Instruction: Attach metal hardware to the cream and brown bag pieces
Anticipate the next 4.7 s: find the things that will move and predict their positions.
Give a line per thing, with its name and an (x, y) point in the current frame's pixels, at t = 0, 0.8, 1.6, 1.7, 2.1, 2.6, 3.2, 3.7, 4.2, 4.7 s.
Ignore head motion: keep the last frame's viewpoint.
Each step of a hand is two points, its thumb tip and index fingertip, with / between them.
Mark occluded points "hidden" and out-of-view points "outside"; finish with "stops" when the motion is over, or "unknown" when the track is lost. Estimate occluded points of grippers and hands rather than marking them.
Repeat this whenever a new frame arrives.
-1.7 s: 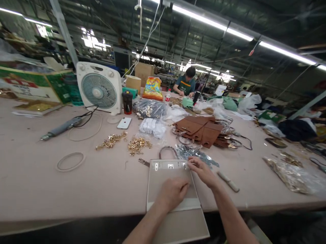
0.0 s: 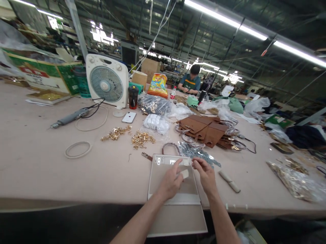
left hand: (182, 176)/(183, 160) (184, 178)/(185, 173) (183, 176)/(182, 185) (183, 176)/(182, 185) (183, 176)/(184, 178) (181, 178)/(180, 182) (180, 177)/(179, 181) (180, 179)/(181, 181) (183, 186)/(180, 187) (183, 186)/(180, 187)
right hand: (195, 162)/(193, 159) (188, 175)/(186, 175) (185, 179)/(182, 175) (185, 178)/(182, 177) (186, 178)/(183, 179) (183, 180)/(182, 181) (182, 179)/(180, 181) (187, 170)/(186, 168) (171, 160)/(171, 161) (170, 162)/(170, 158)

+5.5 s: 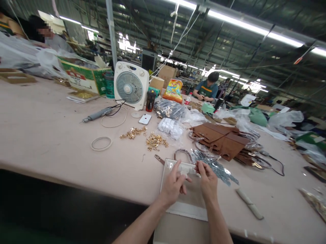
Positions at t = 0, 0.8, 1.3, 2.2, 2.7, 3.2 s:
cream bag piece with brown handle: (184, 201) (184, 201) (184, 201) (183, 199) (184, 201) (250, 237)
small cream patch: (184, 169) (179, 163) (172, 166) hidden hidden hidden
left hand: (186, 174)/(181, 160) (171, 187)/(175, 187) (170, 186)/(172, 184) unknown
right hand: (200, 164)/(196, 161) (176, 163)/(177, 160) (173, 164)/(173, 166) (178, 165)/(176, 163) (170, 235)/(190, 209) outside

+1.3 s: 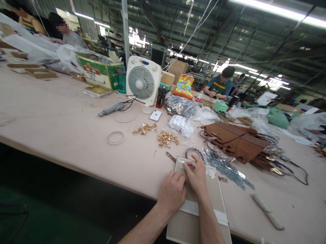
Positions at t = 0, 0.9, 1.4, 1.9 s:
cream bag piece with brown handle: (198, 201) (196, 200) (199, 205) outside
right hand: (186, 163)/(185, 165) (191, 165)/(189, 162) (185, 235)/(205, 211) outside

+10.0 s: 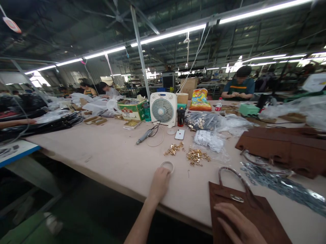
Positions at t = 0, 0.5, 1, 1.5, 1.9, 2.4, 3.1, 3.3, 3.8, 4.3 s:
brown bag piece with handle: (244, 218) (249, 227) stops
thin roll of tape: (167, 168) (203, 180) (203, 181) (193, 183) (194, 184) (192, 185) (193, 187) (181, 178) (161, 165) (147, 155)
left hand: (169, 174)/(171, 174) (203, 190)/(207, 190) (204, 191)/(207, 191) (203, 191)/(214, 185) (209, 190)/(211, 191) (208, 192)/(209, 193) (204, 186)/(207, 192) (178, 160)/(181, 160) (157, 156)/(158, 149) (155, 155)/(157, 148)
right hand: (220, 224)/(219, 210) (216, 189)/(213, 181) (216, 189)/(216, 190) (216, 191)/(216, 193) (217, 189)/(217, 188) (213, 192)/(210, 189) (216, 196)/(214, 199) (237, 187)/(237, 187) (230, 185)/(229, 186) (230, 186)/(229, 187)

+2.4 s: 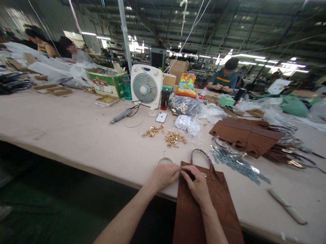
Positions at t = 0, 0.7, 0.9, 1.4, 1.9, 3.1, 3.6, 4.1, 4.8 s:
thin roll of tape: (165, 166) (165, 167) (154, 160) (135, 146) (120, 135) (124, 135) stops
small gold metal clasp: hidden hidden hidden hidden hidden (203, 158) (221, 167) (220, 167) (220, 164)
left hand: (179, 172)/(179, 172) (176, 167)/(178, 172) (153, 141)/(156, 142) (131, 137)/(133, 129) (130, 136)/(133, 129) (205, 160)/(203, 157) (220, 169)/(222, 164) (221, 169)/(223, 165) (218, 167)/(221, 164)
right hand: (183, 172)/(181, 169) (185, 175)/(183, 177) (205, 166)/(204, 166) (199, 165)/(198, 166) (199, 166)/(198, 167) (224, 165)/(219, 166) (229, 168)/(225, 164) (227, 167)/(225, 166) (223, 166)/(221, 165)

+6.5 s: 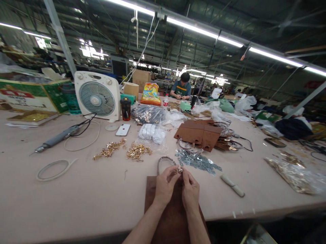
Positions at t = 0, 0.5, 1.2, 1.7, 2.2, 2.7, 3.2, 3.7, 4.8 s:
small gold metal clasp: (180, 171) (179, 175) (180, 173) (185, 177) (180, 173) (177, 174) (178, 177) (178, 174) (180, 177)
left hand: (179, 174)/(179, 167) (179, 176)/(181, 169) (180, 176)/(180, 169) (184, 181)/(184, 172) (180, 175)/(181, 170) (180, 175)/(180, 170) (179, 174)/(180, 174) (179, 175)/(180, 170) (179, 179)/(182, 170)
right hand: (184, 172)/(181, 167) (182, 172)/(178, 172) (183, 174)/(179, 172) (188, 173)/(185, 175) (186, 173)/(182, 175) (181, 176)/(180, 174) (181, 176)/(180, 177) (182, 175)/(179, 174) (182, 177)/(179, 172)

